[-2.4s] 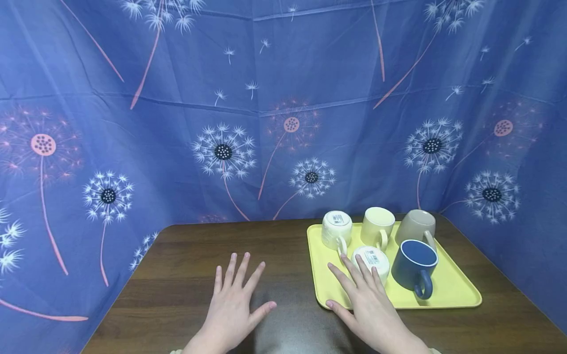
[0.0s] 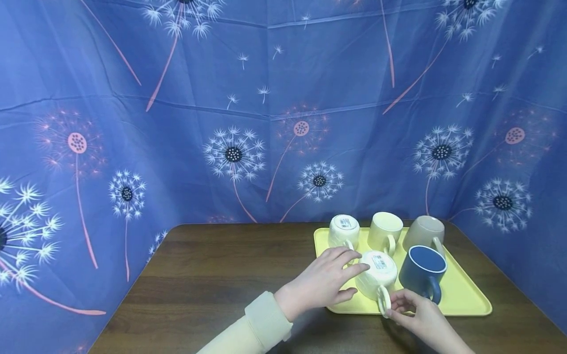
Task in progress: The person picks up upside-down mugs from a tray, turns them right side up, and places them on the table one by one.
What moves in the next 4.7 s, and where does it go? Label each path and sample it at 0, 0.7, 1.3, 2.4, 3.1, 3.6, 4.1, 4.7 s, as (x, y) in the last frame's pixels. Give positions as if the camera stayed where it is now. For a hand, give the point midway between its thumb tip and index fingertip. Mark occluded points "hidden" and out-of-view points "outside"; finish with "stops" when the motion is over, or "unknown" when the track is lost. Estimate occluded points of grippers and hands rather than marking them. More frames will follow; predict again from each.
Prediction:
white embossed mug: (377, 274) (376, 276) (376, 272) (368, 279) (363, 294) (351, 304) (341, 304) (335, 304)
left hand: (368, 282) (370, 287) (370, 282) (366, 267) (365, 262) (360, 275) (350, 278) (339, 276)
right hand: (394, 310) (392, 318) (394, 299) (395, 276) (389, 278) (375, 283) (363, 282) (351, 278)

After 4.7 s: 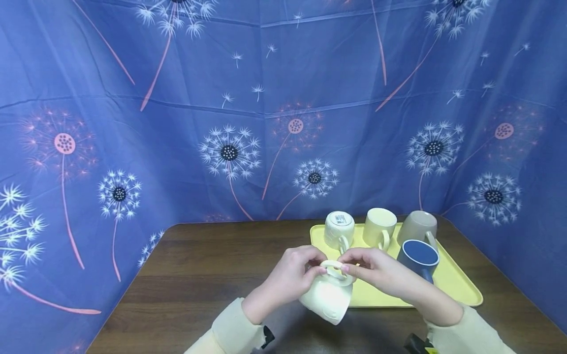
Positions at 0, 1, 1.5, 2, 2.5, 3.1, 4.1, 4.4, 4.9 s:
white embossed mug: (328, 296) (316, 281) (318, 281) (321, 283) (328, 284) (332, 284) (335, 295) stops
left hand: (334, 270) (316, 257) (313, 258) (315, 260) (316, 264) (316, 261) (320, 277) (323, 283) (324, 292)
right hand: (345, 272) (335, 256) (334, 258) (336, 259) (336, 256) (333, 258) (328, 273) (327, 277) (329, 282)

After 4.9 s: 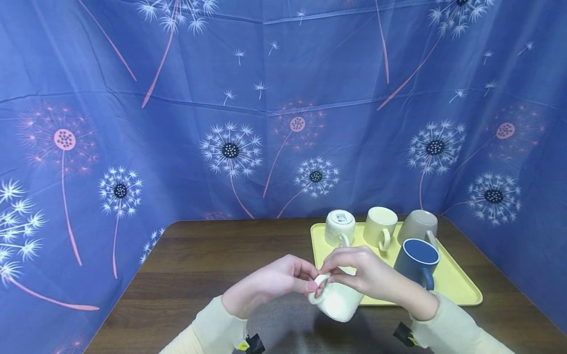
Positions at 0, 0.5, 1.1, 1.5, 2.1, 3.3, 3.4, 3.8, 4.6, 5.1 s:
white embossed mug: (339, 297) (338, 292) (326, 262) (310, 254) (284, 238) (280, 224) (281, 224) (284, 225) stops
left hand: (326, 292) (327, 293) (313, 280) (299, 273) (280, 260) (288, 240) (288, 240) (289, 240) (290, 247) (293, 255)
right hand: (331, 281) (330, 279) (343, 253) (365, 246) (407, 243) (446, 271) (447, 274) (439, 282) (447, 287) (439, 294)

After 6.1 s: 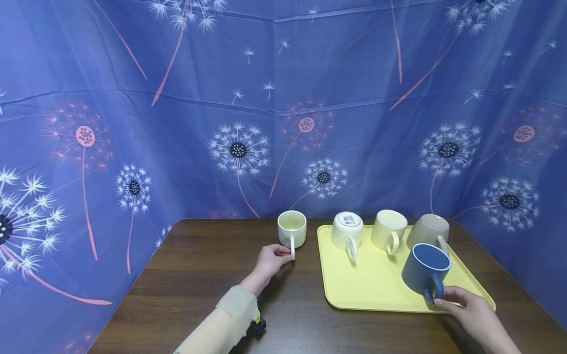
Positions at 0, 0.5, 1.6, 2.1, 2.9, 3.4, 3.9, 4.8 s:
dark blue mug: (426, 269) (426, 270) (425, 270) (425, 275) (414, 278) (396, 273) (373, 274) (349, 287)
left hand: (296, 258) (291, 256) (290, 256) (290, 255) (292, 252) (300, 251) (315, 254) (335, 262)
right hand: (444, 302) (443, 299) (443, 279) (446, 275) (435, 270) (416, 265) (391, 265) (359, 276)

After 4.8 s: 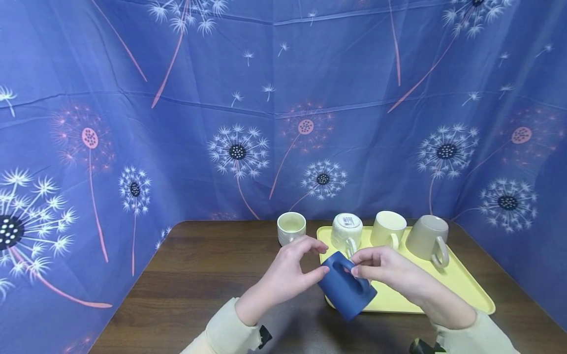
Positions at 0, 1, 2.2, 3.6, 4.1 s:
dark blue mug: (346, 286) (338, 301) (328, 286) (326, 285) (332, 286)
left hand: (333, 262) (340, 276) (325, 263) (319, 267) (318, 273)
right hand: (356, 275) (348, 285) (346, 271) (342, 271) (339, 268)

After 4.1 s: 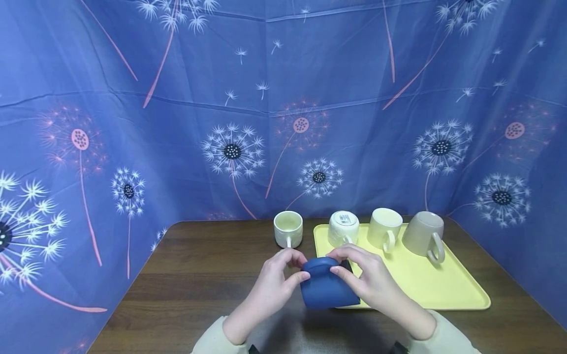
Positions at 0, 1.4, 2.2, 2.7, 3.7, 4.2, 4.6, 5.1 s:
dark blue mug: (329, 285) (334, 304) (333, 304) (328, 287) (280, 240) (266, 234) (254, 228) (247, 226)
left hand: (314, 272) (325, 292) (325, 296) (319, 284) (270, 244) (257, 238) (249, 233) (246, 231)
right hand: (335, 267) (331, 287) (331, 287) (334, 266) (378, 225) (385, 224) (385, 230) (372, 239)

